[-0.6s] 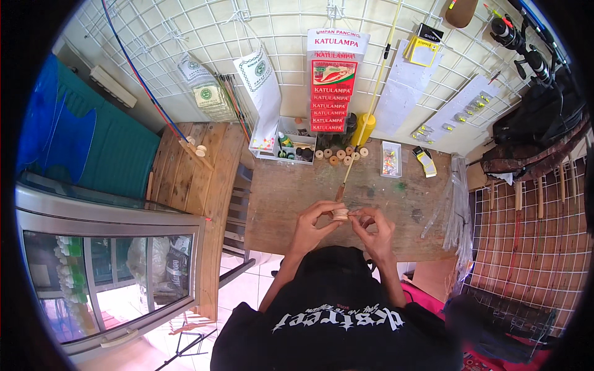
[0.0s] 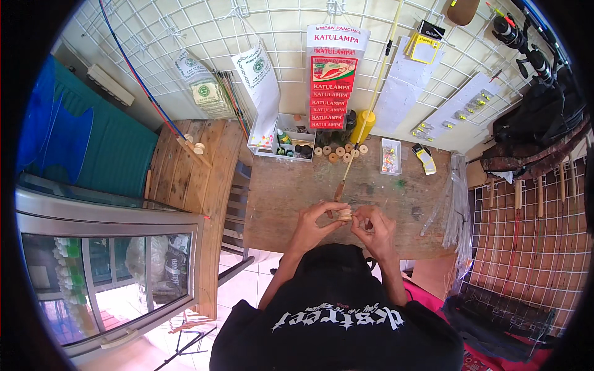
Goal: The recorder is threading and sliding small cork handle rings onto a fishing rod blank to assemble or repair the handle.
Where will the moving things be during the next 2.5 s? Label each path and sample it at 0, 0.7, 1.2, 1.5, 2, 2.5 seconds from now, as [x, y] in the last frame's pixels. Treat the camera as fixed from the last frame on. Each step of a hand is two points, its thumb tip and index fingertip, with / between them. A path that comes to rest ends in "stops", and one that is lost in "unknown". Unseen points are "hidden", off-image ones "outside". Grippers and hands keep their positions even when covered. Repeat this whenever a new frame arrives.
small tan spool-shaped cork ring: [344, 215] [342, 208] [352, 211] [345, 210] [327, 199] [330, 199]
left hand: [342, 223]/[343, 204] [341, 218]/[341, 197] [336, 217]/[336, 203] [346, 217]/[346, 200] [319, 196]/[329, 196] [327, 205]/[327, 193]
right hand: [355, 221]/[360, 215] [351, 221]/[352, 214] [363, 210]/[361, 209] [359, 203]/[356, 205] [375, 205]/[373, 205] [367, 204]/[375, 184]

